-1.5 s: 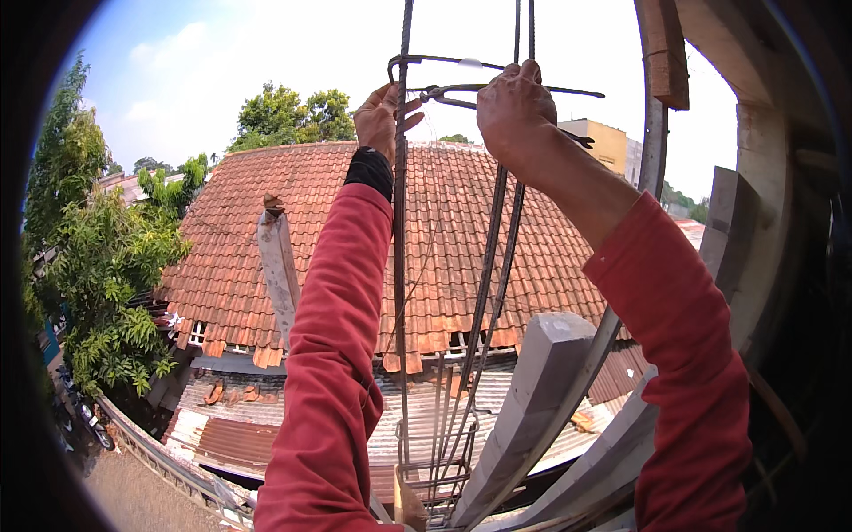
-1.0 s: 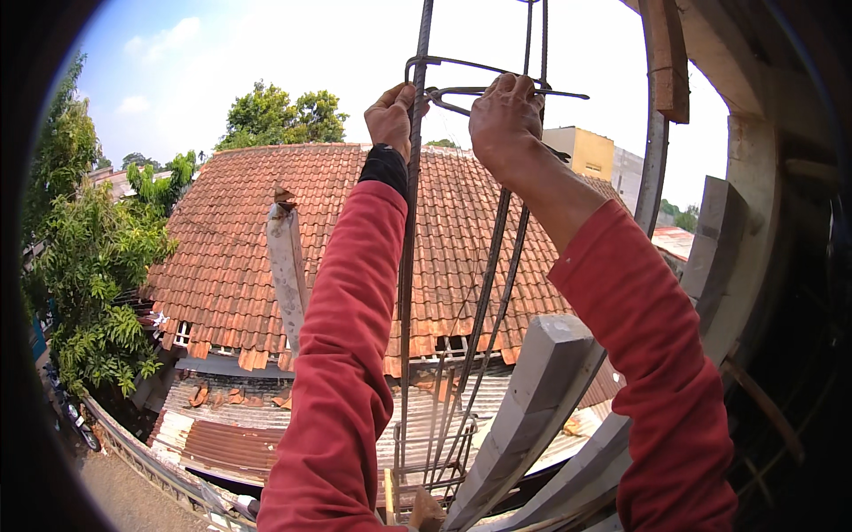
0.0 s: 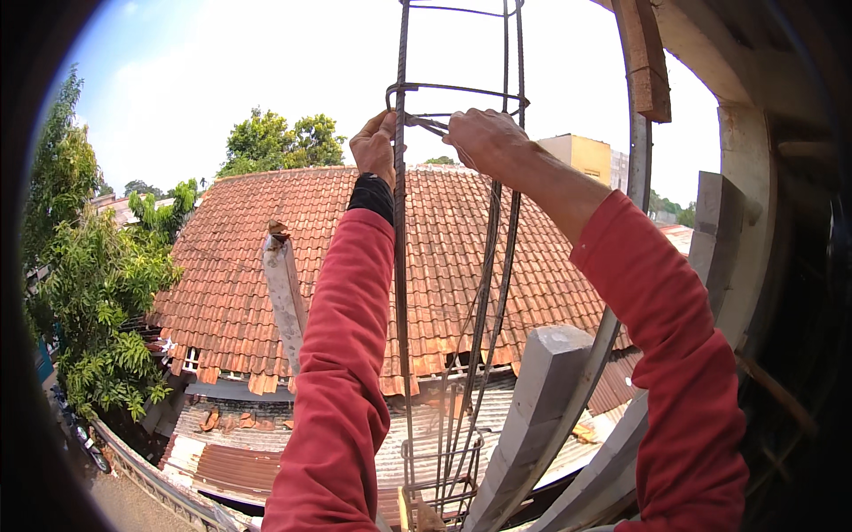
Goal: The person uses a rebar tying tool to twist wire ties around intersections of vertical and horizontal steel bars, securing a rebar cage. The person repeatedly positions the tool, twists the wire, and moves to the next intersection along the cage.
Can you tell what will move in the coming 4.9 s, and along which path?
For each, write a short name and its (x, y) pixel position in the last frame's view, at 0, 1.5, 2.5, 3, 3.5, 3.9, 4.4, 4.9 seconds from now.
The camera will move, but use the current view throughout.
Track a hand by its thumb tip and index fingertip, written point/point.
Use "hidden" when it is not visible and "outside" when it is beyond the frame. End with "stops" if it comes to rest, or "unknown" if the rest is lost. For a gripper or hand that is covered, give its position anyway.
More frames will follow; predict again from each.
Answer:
long-handled steel tying pincers: (450, 130) (456, 138) (459, 133) (462, 126) (466, 153) (456, 163) (467, 126) (464, 125)
left hand: (392, 113)/(393, 110) (385, 114)/(389, 111) (465, 141)/(472, 139) (465, 137)/(473, 133) (452, 118)/(458, 123) (453, 133)/(451, 134) (461, 104)/(459, 106) (452, 101)/(453, 102)
right hand: (450, 139)/(466, 142) (493, 143)/(477, 137) (477, 141)/(484, 131) (522, 143)/(514, 113) (492, 164)/(498, 190) (476, 188)/(485, 211) (523, 151)/(525, 128) (523, 167)/(515, 119)

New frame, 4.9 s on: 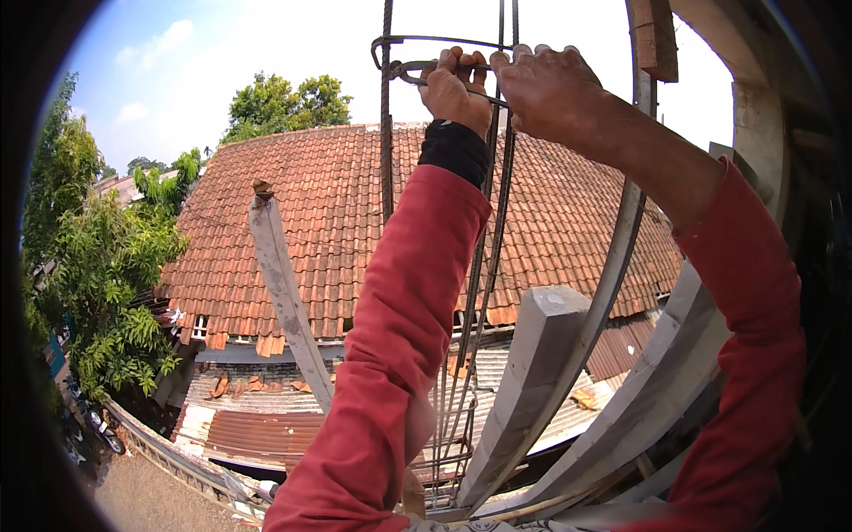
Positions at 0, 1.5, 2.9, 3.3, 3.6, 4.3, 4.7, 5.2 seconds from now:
long-handled steel tying pincers: (455, 77) (477, 168) (495, 529) (591, 399) (639, 371) (518, 448) (529, 425) (530, 434)
thin tie wire: (387, 69) (526, 258) outside (484, 434) (487, 415) (469, 445) (511, 447) (507, 458)
left hand: (444, 54)/(445, 55) (486, 136)/(492, 143) outside (469, 437)/(467, 427) (475, 414)/(483, 408) (432, 414)/(439, 414) (485, 436)/(476, 419) (492, 462)/(494, 454)
right hand: (516, 119)/(509, 71) (516, 208)/(484, 206) (513, 498)/(498, 499) (612, 417)/(597, 423) (637, 392)/(622, 389) (513, 473)/(505, 469) (516, 437)/(517, 443) (530, 455)/(526, 459)

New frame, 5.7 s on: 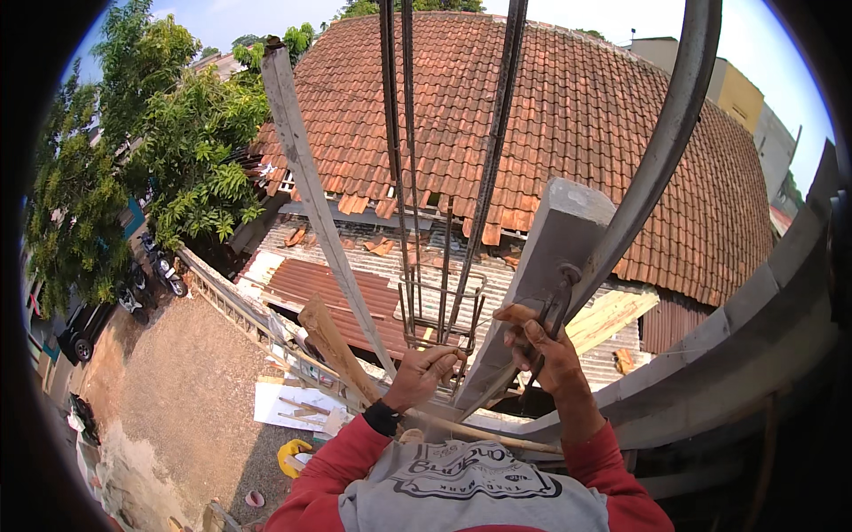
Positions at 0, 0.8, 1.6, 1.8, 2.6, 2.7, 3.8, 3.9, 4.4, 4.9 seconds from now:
long-handled steel tying pincers: (551, 319) (548, 397) (506, 403) (495, 405) (471, 374) (478, 347) (476, 343) (478, 342) (475, 344) (475, 381)
thin tie wire: (490, 332) (532, 371) (491, 383) hidden hidden hidden hidden hidden hidden hidden
left hand: (457, 357)/(465, 356) (431, 284)/(433, 282) (432, 286)/(433, 271) (429, 286)/(435, 268) (432, 287)/(440, 266) (431, 290)/(438, 271) (438, 288)/(444, 266) (439, 288)/(443, 264) (438, 289)/(439, 267) (423, 294)/(423, 292)
right hand: (531, 320)/(505, 316) (525, 392)/(521, 394) (487, 404)/(485, 405) (479, 407)/(477, 409) (458, 355)/(453, 358) (462, 348)/(458, 350) (463, 334)/(457, 336) (464, 334)/(458, 336) (461, 331)/(454, 332) (463, 374)/(460, 377)

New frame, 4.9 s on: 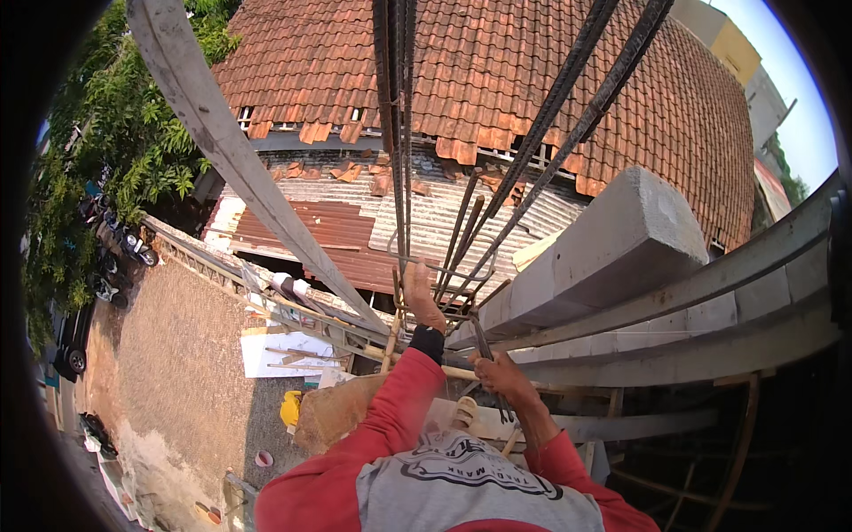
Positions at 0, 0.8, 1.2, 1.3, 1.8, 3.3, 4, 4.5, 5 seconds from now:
long-handled steel tying pincers: (489, 366) (476, 363) (461, 382) (447, 369) (432, 340) (441, 260) (499, 294) (493, 274) (499, 298)
thin tie wire: hidden (435, 372) (275, 464) (238, 400) (240, 317) hidden hidden hidden hidden
left hand: (420, 268)/(417, 259) (396, 373)/(420, 365) (137, 388)/(173, 398) (125, 303)/(148, 303) (216, 277)/(227, 267) (390, 226)/(395, 245) (392, 225)/(397, 242) (400, 225)/(402, 243) (398, 226)/(395, 245)
right hand: (475, 360)/(471, 361) (464, 373)/(448, 364) (447, 364)/(439, 356) (435, 353)/(428, 347) (422, 329)/(420, 328) (417, 283)/(418, 286) (479, 325)/(477, 315) (483, 294)/(482, 299) (473, 334)/(472, 327)

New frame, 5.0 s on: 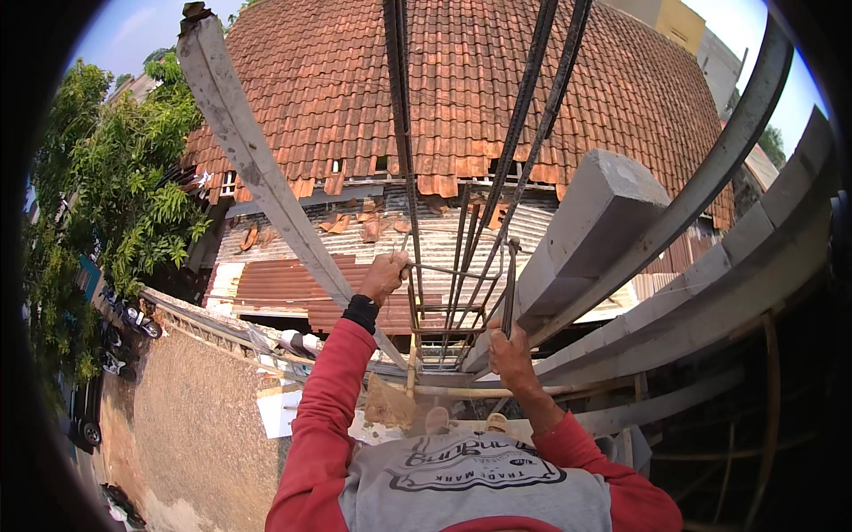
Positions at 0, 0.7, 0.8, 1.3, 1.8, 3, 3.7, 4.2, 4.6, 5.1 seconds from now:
long-handled steel tying pincers: (509, 295) (489, 293) (488, 289) (493, 286) (494, 287) (486, 289) (442, 347) (434, 276) (430, 254) (443, 316)
rectangular steel rebar stirrup: (454, 258) (449, 249) (448, 248) (452, 249) (453, 248) (459, 247) (452, 246) (460, 246) stops
left hand: (406, 251)/(406, 269) (396, 234)/(396, 239) (397, 235)/(395, 235) (397, 235)/(402, 248) (401, 232)/(404, 236) (447, 271)/(433, 265) (392, 224)/(390, 236) (430, 216)/(413, 186) (432, 209)/(414, 195) (429, 210)/(413, 196)
right hand: (492, 331)/(489, 327) (476, 308)/(478, 313) (479, 306)/(474, 307) (484, 307)/(475, 306) (488, 315)/(482, 312) (481, 308)/(476, 307) (443, 371)/(444, 370) (424, 291)/(428, 300) (417, 274)/(417, 281) (437, 346)/(437, 348)

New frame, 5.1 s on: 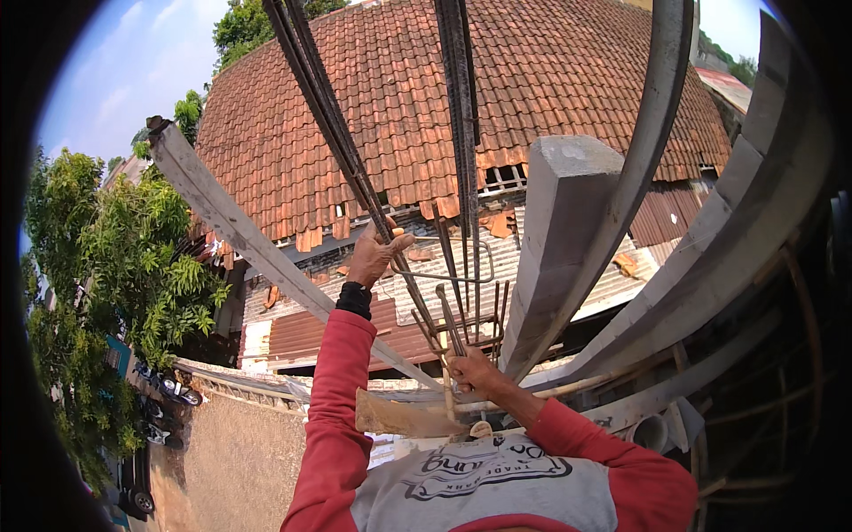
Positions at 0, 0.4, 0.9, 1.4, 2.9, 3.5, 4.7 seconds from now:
long-handled steel tying pincers: (453, 332) (517, 279) (518, 264) (509, 264) (622, 174) stops
right hand: (449, 362)/(450, 364) (503, 302)/(503, 297) (494, 276)/(494, 284) (498, 294)/(511, 289) (496, 255)/(499, 242) (480, 250)/(476, 232) (475, 239)/(473, 234)

